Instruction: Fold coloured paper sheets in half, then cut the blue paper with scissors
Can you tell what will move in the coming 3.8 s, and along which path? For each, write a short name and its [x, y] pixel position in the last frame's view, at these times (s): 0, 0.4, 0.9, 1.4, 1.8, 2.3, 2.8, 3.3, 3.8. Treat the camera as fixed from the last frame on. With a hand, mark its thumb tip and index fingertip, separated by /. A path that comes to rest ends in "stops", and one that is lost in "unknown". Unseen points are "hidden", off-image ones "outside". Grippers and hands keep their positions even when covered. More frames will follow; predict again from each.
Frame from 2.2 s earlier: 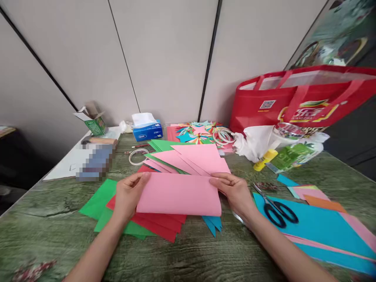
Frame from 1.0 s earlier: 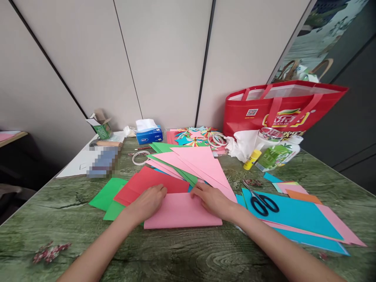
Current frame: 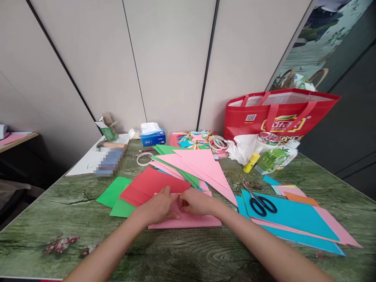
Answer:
pink paper sheet: [184, 215] [182, 210] [186, 210] [184, 211] [183, 211] [183, 208] [164, 188] [169, 196] [169, 196]
pink paper sheet: [204, 167] [204, 167] [204, 167] [204, 167] [204, 167] [204, 167] [204, 167] [197, 164] [177, 182]
left hand: [178, 217]/[180, 203] [180, 234]/[182, 199] [187, 226]/[179, 201] [165, 242]/[177, 198] [156, 237]/[171, 211] [152, 222]/[162, 220] [143, 192]/[154, 187] [152, 165]/[166, 166] [165, 182]/[162, 164]
right hand: [187, 209]/[183, 212] [184, 226]/[185, 226] [207, 232]/[206, 233] [218, 233]/[220, 235] [221, 233]/[224, 237] [217, 202]/[217, 208] [214, 173]/[217, 164] [208, 177]/[204, 176] [188, 207]/[186, 197]

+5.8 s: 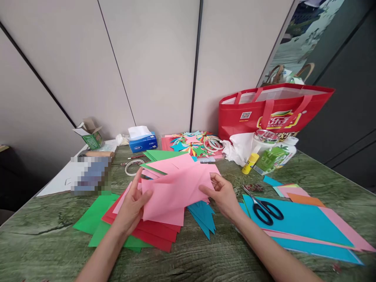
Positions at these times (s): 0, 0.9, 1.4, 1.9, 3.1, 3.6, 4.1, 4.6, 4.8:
pink paper sheet: [176, 192] [175, 194] [177, 200] stops

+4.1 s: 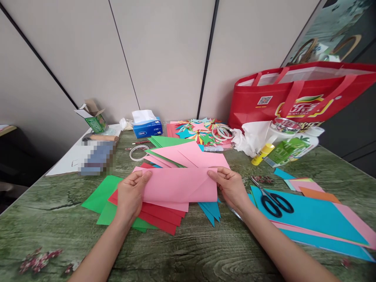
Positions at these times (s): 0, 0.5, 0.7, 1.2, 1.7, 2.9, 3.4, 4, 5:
pink paper sheet: [180, 185] [181, 185] [181, 185] [181, 186] [181, 189] [185, 203] [184, 207] [187, 211] [189, 208]
left hand: [153, 174]/[150, 175] [152, 173]/[151, 175] [153, 174]/[151, 175] [154, 175]/[153, 175] [155, 175]/[154, 175] [160, 188]/[166, 190] [167, 194]/[181, 188] [181, 207]/[189, 191] [180, 227]/[188, 190]
right hand: [210, 173]/[209, 171] [212, 171]/[211, 170] [212, 170]/[211, 171] [213, 170]/[211, 171] [211, 171]/[210, 173] [205, 183]/[201, 185] [193, 196]/[193, 190] [193, 193]/[193, 194] [185, 228]/[191, 228]

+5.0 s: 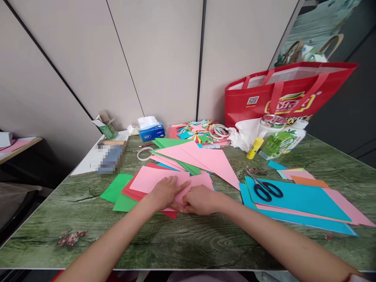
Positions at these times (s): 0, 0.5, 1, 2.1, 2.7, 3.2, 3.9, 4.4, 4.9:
pink paper sheet: [187, 192] [185, 194] [182, 194] [161, 183] [137, 172] stops
pink paper sheet: [216, 162] [216, 162] [216, 162] [216, 162] [206, 156] [174, 170] [192, 162] [186, 186] [185, 186]
left hand: [182, 212]/[189, 182] [179, 216]/[183, 183] [167, 218]/[173, 184] [138, 169]/[139, 163] [170, 167]/[173, 167] [173, 171]/[172, 165] [163, 163]/[164, 160] [158, 163]/[175, 160] [169, 178]/[172, 170]
right hand: [185, 211]/[191, 212] [209, 207]/[212, 209] [209, 213]/[214, 206] unknown

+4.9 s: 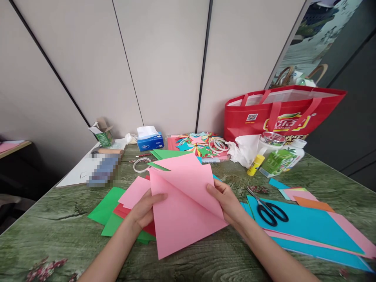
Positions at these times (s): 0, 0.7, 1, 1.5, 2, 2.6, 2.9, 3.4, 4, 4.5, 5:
pink paper sheet: [186, 206] [182, 204] [181, 204] [184, 202] [196, 175] [192, 200] [192, 194] [190, 188] [189, 174] [187, 178] [184, 187]
left hand: [168, 197]/[172, 186] [163, 199]/[169, 188] [165, 198]/[170, 189] [162, 185]/[169, 187] [167, 190]/[163, 171] [170, 197]/[170, 182] [169, 196]/[168, 184] [165, 191]/[165, 187] [167, 190]/[167, 186] [162, 183]/[162, 175] [160, 181]/[149, 165]

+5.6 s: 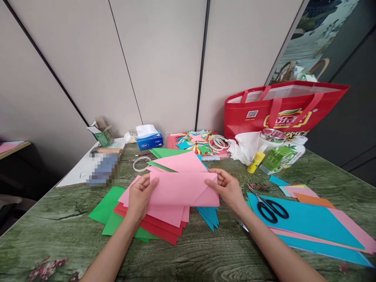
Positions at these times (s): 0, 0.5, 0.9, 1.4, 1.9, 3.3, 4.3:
left hand: [159, 180]/[158, 174] [156, 178]/[153, 174] [156, 179]/[152, 171] [156, 179]/[154, 172] [156, 179]/[153, 173] [153, 178]/[151, 178] [154, 178]/[153, 179]
right hand: [208, 182]/[209, 173] [206, 183]/[208, 173] [206, 183]/[207, 174] [206, 183]/[207, 174] [206, 183]/[207, 174] [213, 176]/[210, 175] [214, 175]/[212, 176]

